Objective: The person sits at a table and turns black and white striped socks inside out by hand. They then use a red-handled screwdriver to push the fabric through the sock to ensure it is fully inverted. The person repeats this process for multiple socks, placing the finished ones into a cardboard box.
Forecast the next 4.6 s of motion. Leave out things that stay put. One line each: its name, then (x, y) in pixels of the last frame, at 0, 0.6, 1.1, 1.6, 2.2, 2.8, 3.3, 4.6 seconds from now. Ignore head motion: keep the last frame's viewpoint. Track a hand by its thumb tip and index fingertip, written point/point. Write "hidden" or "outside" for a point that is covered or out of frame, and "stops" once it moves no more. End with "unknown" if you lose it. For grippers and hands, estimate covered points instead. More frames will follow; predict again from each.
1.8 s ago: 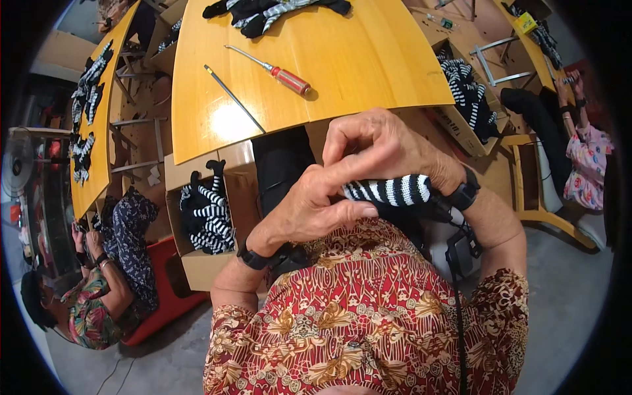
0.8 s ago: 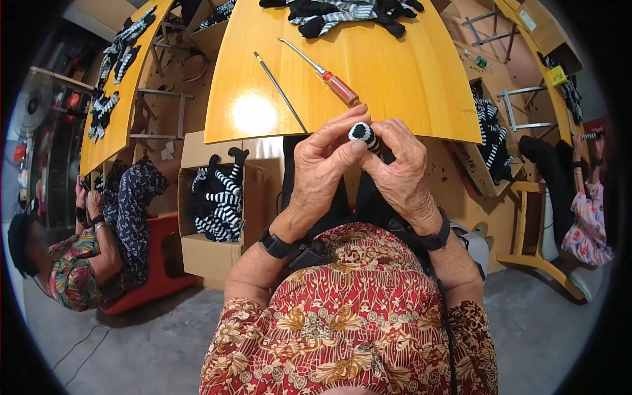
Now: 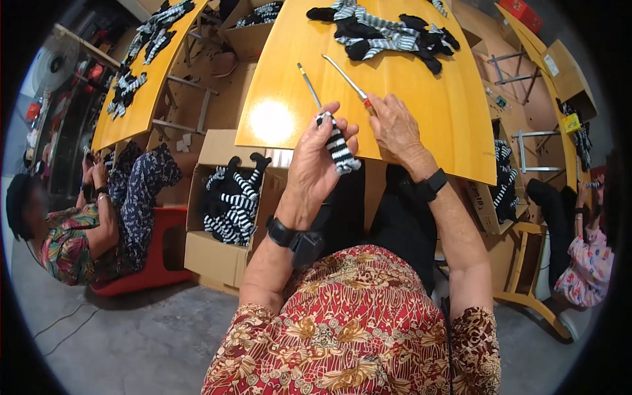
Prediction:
black and white striped sock: (338, 146) (313, 119) (337, 124) (358, 111) (362, 120) (362, 106) (361, 125) (371, 133)
red-handled screwdriver: (359, 93) (401, 199) (381, 190) (390, 181) (397, 185) (406, 187) (406, 188) (414, 198)
left hand: (319, 115)/(337, 110) (284, 104)/(300, 99) (311, 100)/(326, 95) (336, 85)/(355, 74) (337, 90)/(366, 81) (378, 95)/(394, 84) (320, 76)/(349, 62) (371, 98)/(393, 88)
right hand: (374, 116)/(373, 96) (427, 233)/(427, 207) (399, 222)/(397, 193) (401, 219)/(403, 195) (409, 222)/(410, 197) (420, 216)/(417, 188) stops

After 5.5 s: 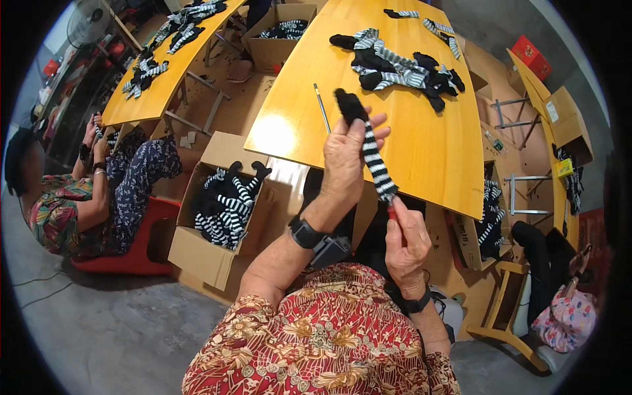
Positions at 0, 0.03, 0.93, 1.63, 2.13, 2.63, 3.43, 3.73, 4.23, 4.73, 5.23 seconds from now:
black and white striped sock: (369, 146) (374, 148) (375, 139) (364, 158) (370, 159) (381, 159) (370, 162) (384, 161) (383, 162) (381, 165) (389, 160)
red-handled screwdriver: (391, 210) (393, 210) (396, 204) (395, 214) (401, 226) (406, 230) (406, 231) (411, 228) (417, 231) (418, 228) (414, 226)
left hand: (359, 119)/(367, 110) (362, 121)/(370, 112) (348, 111)/(357, 111) (337, 114)/(351, 109) (336, 119)/(346, 113) (348, 130)/(349, 122) (341, 125)/(351, 118) (351, 132)/(349, 126) (348, 129)/(354, 118) (357, 137)/(368, 133) (361, 144)/(365, 131)
right hand: (395, 221)/(398, 200) (395, 220)/(398, 199) (395, 213)/(400, 192) (396, 228)/(398, 204) (402, 234)/(409, 210) (416, 235)/(407, 214) (419, 238)/(407, 220) (422, 227)/(410, 211) (423, 233)/(419, 212) (423, 229)/(416, 210) (415, 232)/(416, 207)

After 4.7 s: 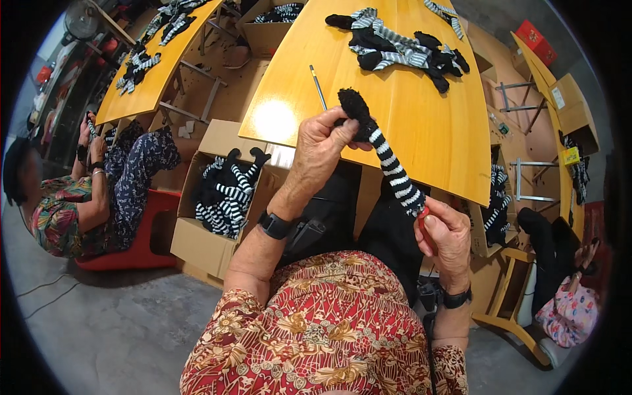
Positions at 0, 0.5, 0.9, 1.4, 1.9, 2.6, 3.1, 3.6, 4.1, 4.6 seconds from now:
black and white striped sock: (382, 148) (391, 143) (387, 145) (375, 154) (387, 152) (388, 140) (370, 175) (364, 167) (367, 174) (379, 156)
red-handled screwdriver: (423, 215) (418, 213) (413, 216) (413, 220) (408, 217) (412, 206) (408, 235) (403, 229) (402, 233) (411, 224)
left hand: (355, 119)/(366, 114) (359, 126)/(364, 112) (363, 123)/(363, 123) (351, 105)/(357, 102) (368, 124)/(371, 124) (334, 108)/(334, 82) (339, 144)/(349, 132) (341, 134)/(343, 129) (347, 127)/(354, 127) (340, 121)/(338, 108)
right hand: (428, 217)/(420, 196) (420, 220)/(420, 193) (420, 219)/(414, 196) (412, 227)/(413, 201) (409, 224)/(409, 200) (413, 208)/(409, 187) (418, 230)/(408, 214) (409, 235)/(403, 217) (407, 237)/(400, 221) (410, 233)/(416, 211)

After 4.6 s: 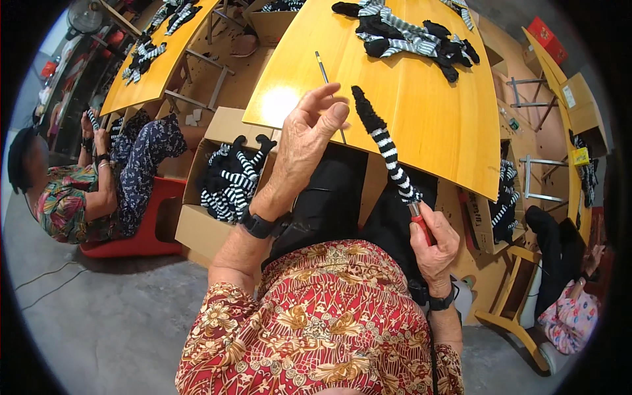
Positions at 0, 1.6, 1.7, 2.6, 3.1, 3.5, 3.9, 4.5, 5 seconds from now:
black and white striped sock: (384, 143) (393, 142) (395, 141) (390, 138) (320, 129) (205, 159) hidden hidden hidden
red-handled screwdriver: (416, 214) (406, 207) (407, 205) (408, 207) (373, 190) (400, 173) (414, 168) (428, 165) (431, 168)
left hand: (343, 105)/(342, 93) (372, 115)/(371, 112) (376, 117)/(375, 114) (358, 120)/(363, 124) (288, 104)/(305, 98) (190, 141)/(190, 140) (239, 180)/(225, 173) (258, 178)/(257, 168) (241, 190)/(226, 174)
right hand: (415, 224)/(422, 201) (412, 209)/(410, 191) (411, 206)/(409, 187) (418, 205)/(410, 188) (393, 212)/(386, 199) (423, 204)/(418, 192) (436, 202)/(432, 188) (448, 201)/(446, 187) (450, 201)/(447, 186)

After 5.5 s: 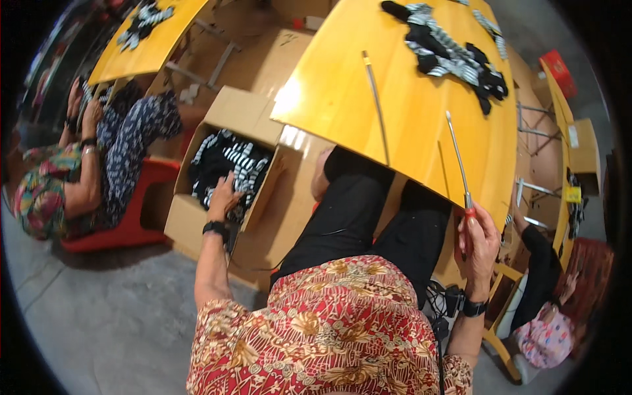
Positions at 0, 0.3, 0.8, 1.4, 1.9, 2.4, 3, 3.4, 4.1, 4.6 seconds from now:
red-handled screwdriver: (465, 186) (495, 132) (474, 155) (461, 119) (458, 114) stops
black and white striped sock: (446, 66) (446, 66) (429, 91) (391, 90) (392, 97) (405, 124) (438, 142) (441, 152) (439, 178) (440, 195)
left hand: (239, 193)/(231, 171) (241, 175)/(234, 160) (317, 141)/(317, 123) (402, 133)/(405, 122) (401, 125)/(406, 100) (428, 149)/(421, 128) (433, 178)/(431, 168) (424, 183)/(422, 174) (421, 191)/(417, 192) (436, 217)/(436, 212)
right hand: (472, 218)/(470, 203) (504, 160)/(508, 146) (491, 178)/(489, 164) (471, 144)/(472, 132) (467, 143)/(474, 130) (421, 175)/(427, 166) (438, 179)/(434, 177) (436, 194)/(436, 189) (435, 208)/(431, 209) (441, 225)/(448, 230)

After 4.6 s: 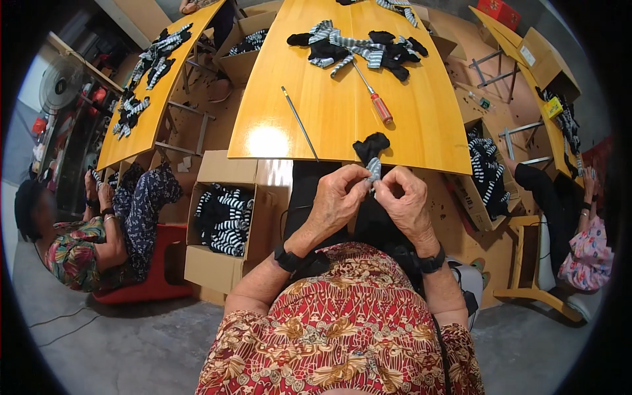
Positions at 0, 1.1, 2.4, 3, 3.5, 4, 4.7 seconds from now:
black and white striped sock: (373, 164) (370, 180) (368, 179) (364, 178) (363, 179) (368, 181) (368, 172)
left hand: (367, 181)/(369, 177) (365, 174)/(363, 179) (361, 175)/(360, 175) (357, 171)/(356, 173) (361, 174)/(357, 174) (356, 175)/(357, 177) (359, 170)/(358, 171)
right hand: (378, 186)/(387, 188) (379, 181)/(378, 184) (377, 173)/(374, 174) (375, 175)/(374, 175) (374, 172)/(373, 170) (374, 176)/(372, 177) (375, 168)/(374, 171)

